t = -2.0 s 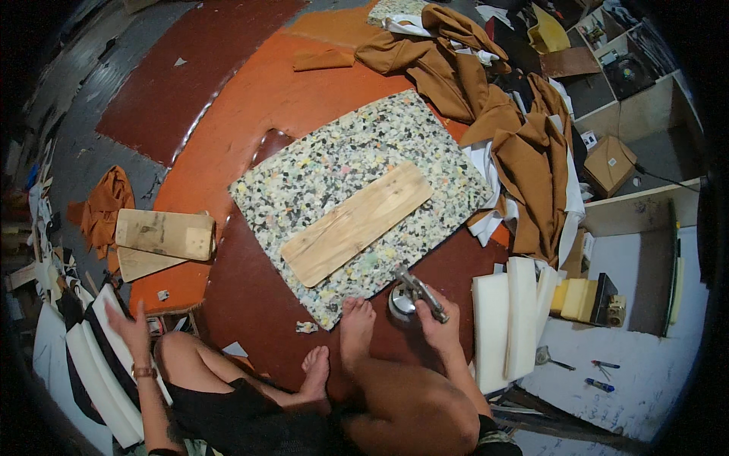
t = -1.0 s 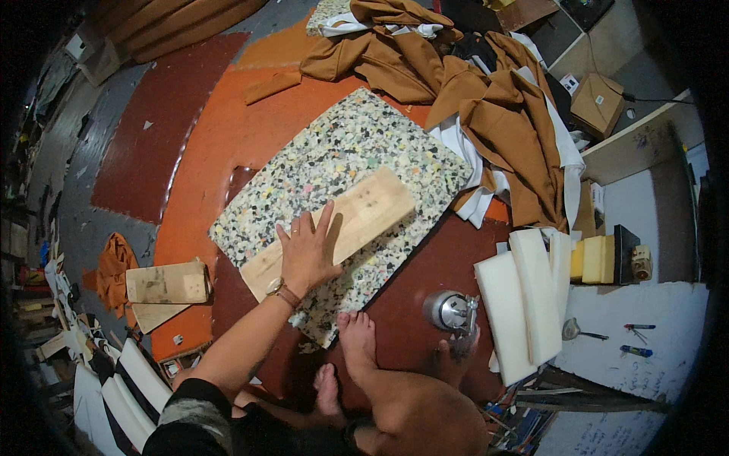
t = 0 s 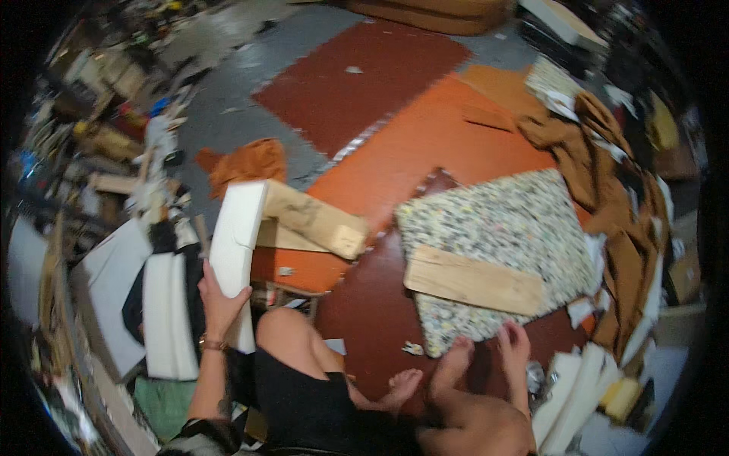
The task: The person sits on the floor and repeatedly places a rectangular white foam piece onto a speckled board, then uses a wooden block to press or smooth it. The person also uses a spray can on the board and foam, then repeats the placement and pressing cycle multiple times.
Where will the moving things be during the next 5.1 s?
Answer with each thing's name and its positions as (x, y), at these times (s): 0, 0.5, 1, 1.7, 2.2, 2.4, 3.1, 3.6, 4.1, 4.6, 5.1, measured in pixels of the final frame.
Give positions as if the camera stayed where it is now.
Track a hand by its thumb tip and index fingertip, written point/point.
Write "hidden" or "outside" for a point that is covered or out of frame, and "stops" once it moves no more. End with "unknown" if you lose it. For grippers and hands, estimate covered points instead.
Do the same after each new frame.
white foam strip: (235, 256) (499, 291) (535, 274) (531, 275) (530, 276) (526, 275) (516, 278) (495, 283) (494, 286) (500, 289) (500, 289)
left hand: (250, 295)/(208, 263) (398, 301)/(393, 249) (400, 245)/(404, 244) (400, 253)/(405, 247) (399, 255)/(404, 252) (396, 257)/(400, 251) (377, 255)/(382, 251) (386, 264)/(389, 262) stops
right hand: (499, 333)/(505, 324) (546, 307)/(540, 291) (542, 302)/(558, 292) (546, 301)/(557, 290) (548, 301)/(557, 291) (546, 300)/(554, 289) (546, 305)/(548, 294) (530, 306)/(534, 297) stops

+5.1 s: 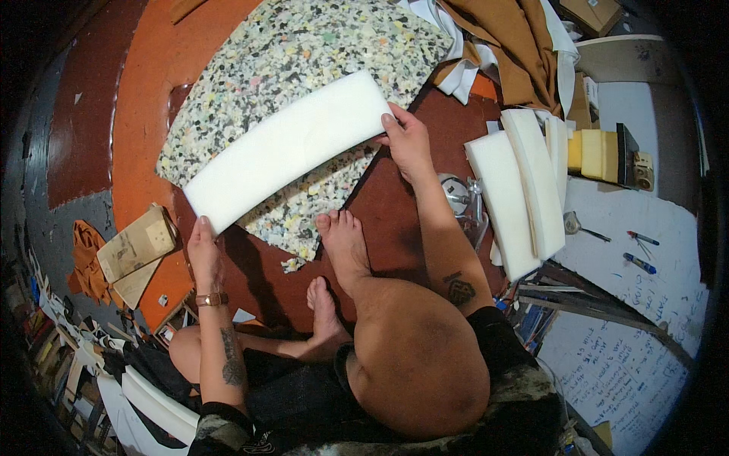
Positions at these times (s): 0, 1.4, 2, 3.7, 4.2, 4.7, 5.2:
white foam strip: (287, 149) (287, 151) (288, 152) (288, 153) (279, 170) (570, 174) (554, 181)
dark-stained wooden board: (137, 244) (137, 244) (137, 244) (137, 244) (137, 244) (137, 244) (128, 260)
left hand: (200, 218)/(210, 210) (205, 216)/(214, 210) (207, 218)/(209, 212) (197, 187)/(175, 179) (164, 222)/(181, 211) (182, 242)/(185, 229) (147, 240)/(138, 222)
right hand: (383, 114)/(384, 104) (374, 120)/(384, 107) (372, 119)/(382, 111) (338, 118)/(369, 94) (369, 141)/(368, 125) (597, 264)/(589, 249) (368, 227)/(368, 215)

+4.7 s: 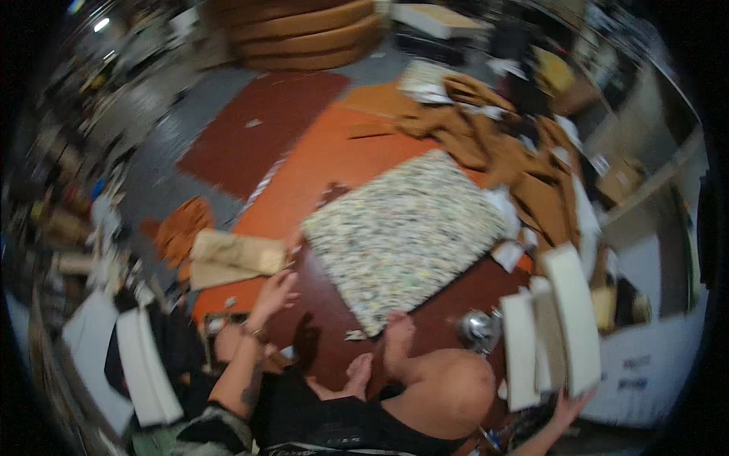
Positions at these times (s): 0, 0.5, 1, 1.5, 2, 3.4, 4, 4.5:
metal spray gun: (480, 329) (480, 329) (480, 329) (477, 320) (474, 311) (471, 291) (475, 276) (436, 309)
white foam strip: (573, 319) (555, 323) stops
dark-stained wooden board: (239, 251) (224, 261) (230, 261) (361, 214) (404, 238) stops
left hand: (293, 275)/(291, 272) (242, 263)/(243, 247) (252, 271)/(263, 251) (401, 233)/(381, 179) (335, 279)/(318, 247) (319, 278)/(309, 246) (217, 336)/(214, 333) (224, 335)/(219, 334)
right hand: (592, 389)/(586, 382) (413, 333)/(414, 330) (378, 325)/(379, 323) (405, 323)/(405, 320) (481, 315)/(480, 309) (476, 294)/(480, 283) (475, 278)/(480, 270) (438, 312)/(442, 302)

